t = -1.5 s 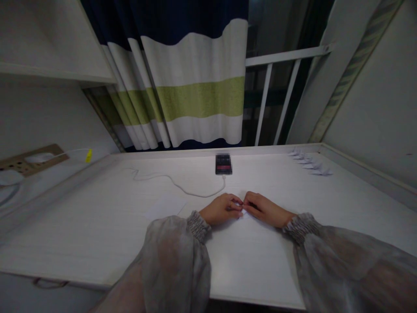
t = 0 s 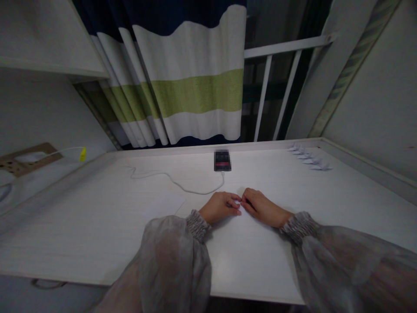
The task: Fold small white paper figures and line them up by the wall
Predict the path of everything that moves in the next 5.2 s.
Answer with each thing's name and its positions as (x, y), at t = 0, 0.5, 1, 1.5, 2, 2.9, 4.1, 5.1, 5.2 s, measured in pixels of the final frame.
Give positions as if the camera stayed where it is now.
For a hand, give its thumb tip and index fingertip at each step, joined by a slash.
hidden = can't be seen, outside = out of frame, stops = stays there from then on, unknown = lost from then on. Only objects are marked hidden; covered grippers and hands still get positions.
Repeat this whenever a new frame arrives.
left hand: (242, 214)/(242, 212) (242, 213)/(241, 212) (243, 213)/(242, 213) (242, 213)/(243, 212) (243, 214)/(247, 213) (236, 224)/(244, 226) (240, 221)/(240, 224) (240, 205)/(237, 202) (239, 203)/(237, 201)

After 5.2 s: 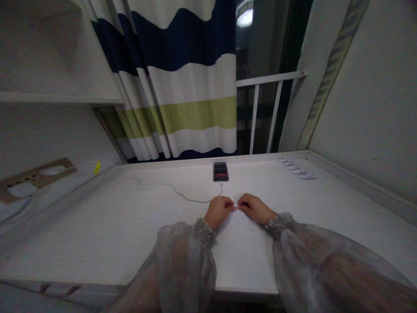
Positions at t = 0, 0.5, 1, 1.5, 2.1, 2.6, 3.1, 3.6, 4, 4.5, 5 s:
left hand: (235, 208)/(234, 207) (230, 210)/(233, 209) (229, 211)/(232, 214) (228, 217)/(231, 218) (227, 217)/(235, 214) (234, 214)/(231, 217) (234, 212)/(229, 217) (233, 214)/(229, 217) (234, 213)/(229, 217) (233, 212)/(229, 217) (229, 218)/(232, 217)
right hand: (240, 207)/(239, 208) (239, 207)/(239, 210) (240, 209)/(239, 213) (241, 213)/(238, 217) (243, 215)/(238, 220) (239, 215)/(236, 218) (237, 214)/(237, 216) (240, 214)/(237, 216) (244, 216)/(233, 213) stops

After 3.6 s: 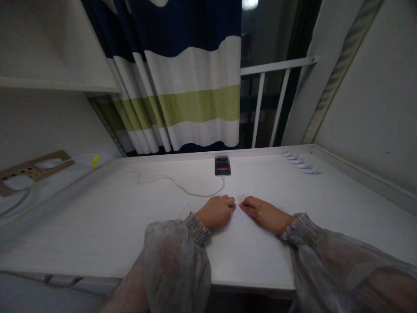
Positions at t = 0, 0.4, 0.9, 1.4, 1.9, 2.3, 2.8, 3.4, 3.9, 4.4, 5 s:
folded white paper: (238, 209) (239, 209) (238, 209) (238, 209) (239, 210) (239, 210) (237, 209) (239, 209) (242, 207) (234, 195) (236, 194)
left hand: (235, 210)/(231, 213) (236, 209)/(231, 213) (235, 208)/(230, 213) (231, 214)/(234, 213) (237, 214)/(235, 213) (236, 215)/(234, 212) (235, 215)/(234, 208) (236, 213)/(233, 207) (243, 210)/(239, 207) (233, 188)/(229, 195) (237, 197)/(233, 194)
right hand: (243, 210)/(239, 212) (247, 213)/(235, 209) (245, 211)/(237, 210) (245, 212)/(237, 209) (246, 212)/(237, 211) (249, 211)/(240, 211) (238, 209)/(235, 210) (238, 201)/(238, 203) (239, 198)/(243, 196) (239, 196)/(238, 190) (243, 193)/(241, 193)

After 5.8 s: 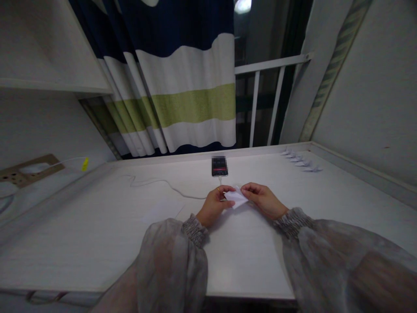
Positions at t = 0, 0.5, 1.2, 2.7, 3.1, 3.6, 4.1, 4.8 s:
folded white paper: (236, 197) (235, 196) (239, 198) (237, 190) stops
left hand: (237, 204)/(234, 191) (237, 202)/(232, 189) (237, 201)/(230, 196) (236, 198)/(231, 190) (237, 199)/(232, 192) (236, 196)/(231, 190) (238, 197)/(232, 187) (238, 197)/(233, 181)
right hand: (241, 192)/(241, 194) (242, 193)/(239, 193) (240, 196)/(241, 196) (238, 199)/(230, 195) (241, 192)/(237, 193) (246, 193)/(236, 189) (243, 195)/(237, 190) (242, 199)/(232, 196)

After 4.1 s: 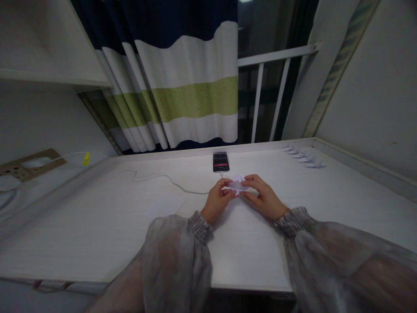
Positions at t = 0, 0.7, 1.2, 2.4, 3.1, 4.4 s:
left hand: (239, 193)/(232, 184) (238, 194)/(234, 178) (236, 190)/(235, 181) (240, 194)/(238, 185) (235, 186)/(230, 183) (232, 190)/(229, 184)
right hand: (243, 192)/(238, 187) (243, 195)/(232, 192) (244, 193)/(236, 193) (243, 197)/(237, 201) (238, 194)/(237, 193) (243, 195)/(241, 196)

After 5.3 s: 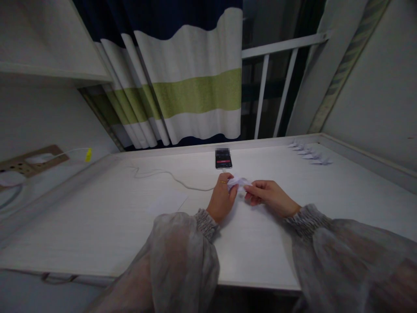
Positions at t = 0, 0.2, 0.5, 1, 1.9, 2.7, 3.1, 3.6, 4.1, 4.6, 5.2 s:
folded white paper: (239, 183) (242, 185) (240, 184) (238, 183) (238, 183) (239, 186) (244, 189) (245, 188) (248, 191) (248, 191) (241, 190)
left hand: (237, 186)/(235, 178) (240, 188)/(236, 179) (239, 187)/(231, 177) (237, 186)/(230, 177) (236, 186)/(229, 176) (240, 191)/(231, 181) (244, 190)/(234, 183) (243, 189)/(234, 180) (242, 193)/(234, 182) (235, 191)/(231, 178) (246, 196)/(236, 178)
right hand: (243, 187)/(247, 194) (243, 189)/(246, 197) (243, 192)/(246, 197) (245, 187)/(245, 193) (245, 189)/(247, 194) (243, 194)/(246, 197) (245, 193)/(246, 193) (246, 194)/(247, 193) (250, 195)/(247, 192) (251, 194)/(248, 192) (244, 197)/(247, 194)

